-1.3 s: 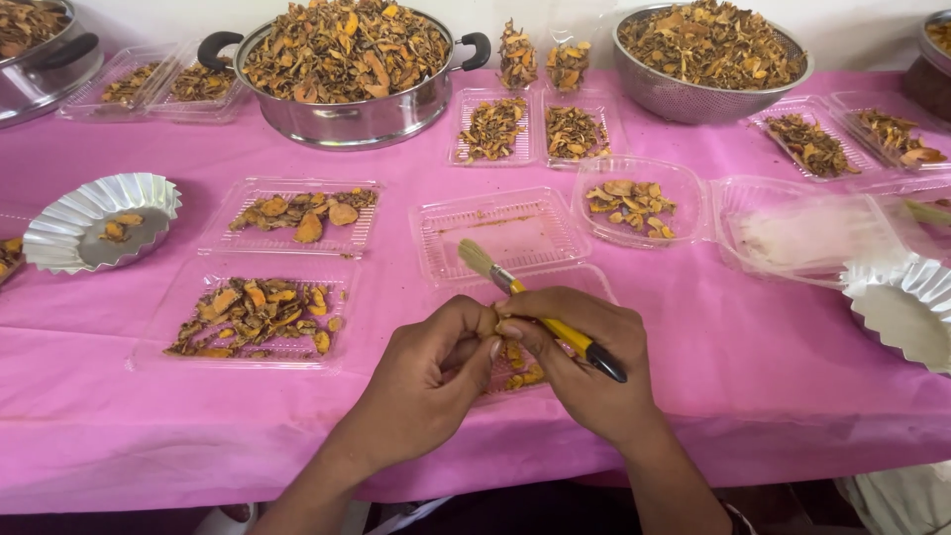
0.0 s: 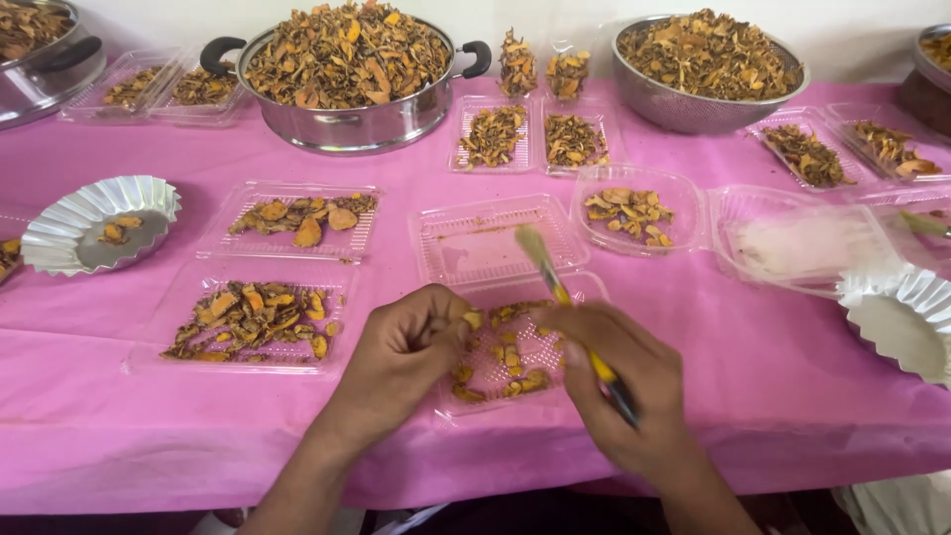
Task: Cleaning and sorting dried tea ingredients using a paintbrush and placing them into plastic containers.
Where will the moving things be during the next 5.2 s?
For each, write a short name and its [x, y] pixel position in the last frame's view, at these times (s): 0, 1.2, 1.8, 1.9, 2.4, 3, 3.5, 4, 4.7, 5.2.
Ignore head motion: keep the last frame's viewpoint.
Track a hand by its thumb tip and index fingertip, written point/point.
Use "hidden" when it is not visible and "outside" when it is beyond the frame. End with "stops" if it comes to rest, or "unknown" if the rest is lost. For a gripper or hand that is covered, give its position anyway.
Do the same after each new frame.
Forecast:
yellow-handled paintbrush: [576, 327] [582, 282] [595, 313] [576, 326] [553, 330] [574, 402] [579, 402] [525, 331] [593, 377] [571, 426]
small dried yellow root slice: [471, 320] hidden hidden hidden [494, 369] [486, 315] [493, 315] [488, 338] [499, 351] hidden
left hand: [468, 330]/[470, 340] [439, 339]/[458, 321] [481, 340]/[487, 348] [496, 335]/[492, 360] [493, 359]/[464, 380] [483, 333]/[476, 342] [481, 341]/[480, 337] [483, 357]/[470, 368] [495, 369]/[485, 376] [484, 342]/[489, 348]
right hand: [568, 346]/[542, 318] [594, 351]/[586, 366] [538, 365]/[530, 347] [531, 372]/[516, 359] [514, 376]/[499, 360] [607, 436]/[569, 382] [624, 462]/[598, 399] [510, 368]/[499, 345] [578, 372]/[570, 356] [583, 440]/[551, 400]

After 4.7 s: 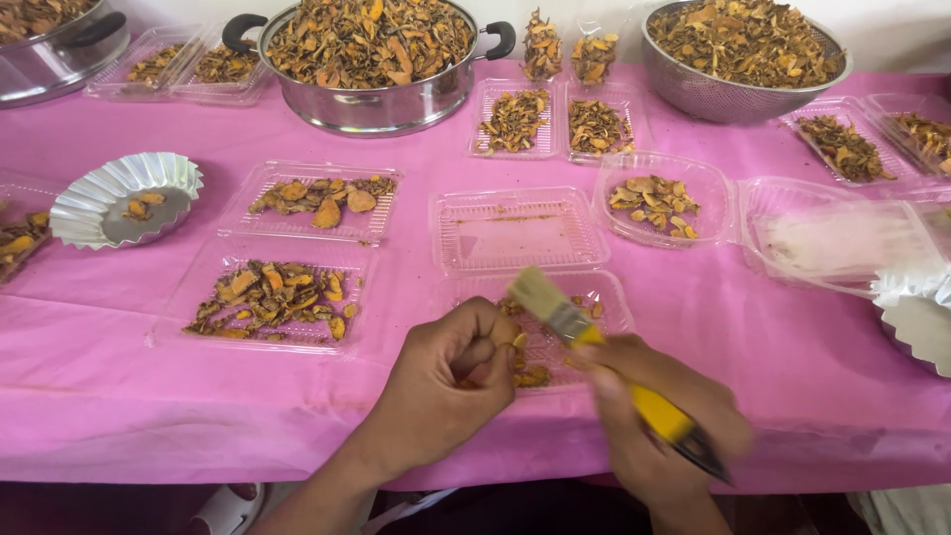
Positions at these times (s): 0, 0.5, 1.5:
yellow-handled paintbrush: [617, 372] [594, 421] [716, 151]
left hand: [514, 359]/[504, 367] [504, 332]/[509, 338] [456, 328]/[470, 319]
right hand: [601, 366]/[593, 349] [606, 436]/[574, 394] [683, 166]/[689, 172]

